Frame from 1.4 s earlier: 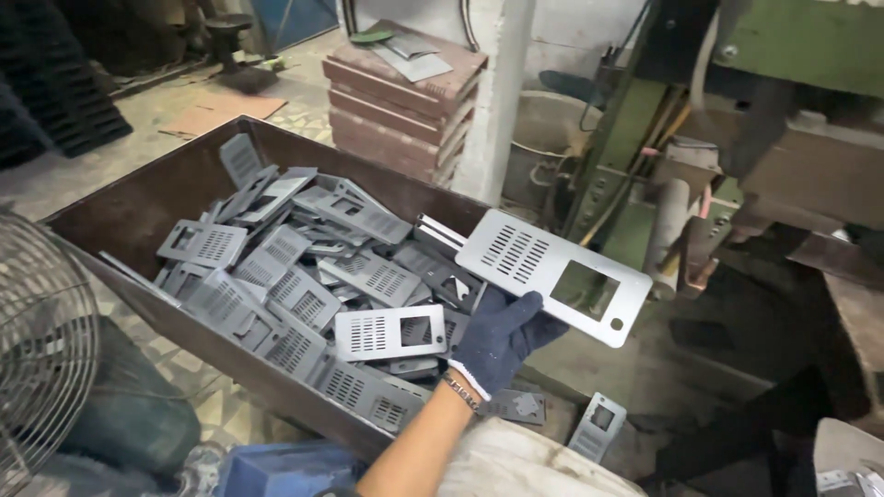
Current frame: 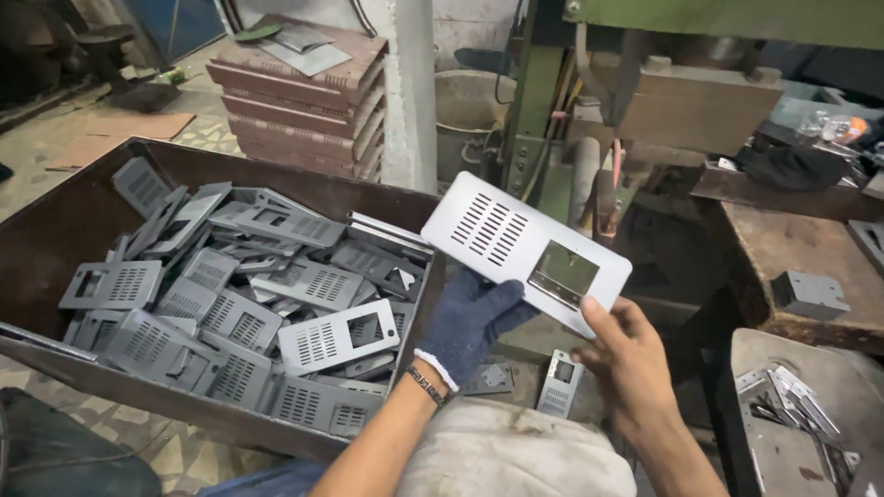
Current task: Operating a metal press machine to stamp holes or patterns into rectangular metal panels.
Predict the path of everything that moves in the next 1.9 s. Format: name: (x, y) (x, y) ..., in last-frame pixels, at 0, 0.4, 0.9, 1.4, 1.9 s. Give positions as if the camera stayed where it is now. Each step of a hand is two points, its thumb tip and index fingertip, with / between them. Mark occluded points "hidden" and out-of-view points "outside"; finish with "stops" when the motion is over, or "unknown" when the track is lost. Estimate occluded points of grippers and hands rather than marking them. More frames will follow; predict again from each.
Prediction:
gray slotted metal panel: (526, 253) (515, 241) (519, 239) (546, 224) (581, 183)
left hand: (511, 288)/(513, 263) (505, 276)/(501, 245) (509, 277)/(507, 250) (531, 253)/(531, 232) (575, 201)/(569, 189)
right hand: (592, 305)/(588, 299) (590, 302)/(582, 296) (597, 301)/(592, 292) (626, 281)/(618, 277) (661, 217)/(657, 221)

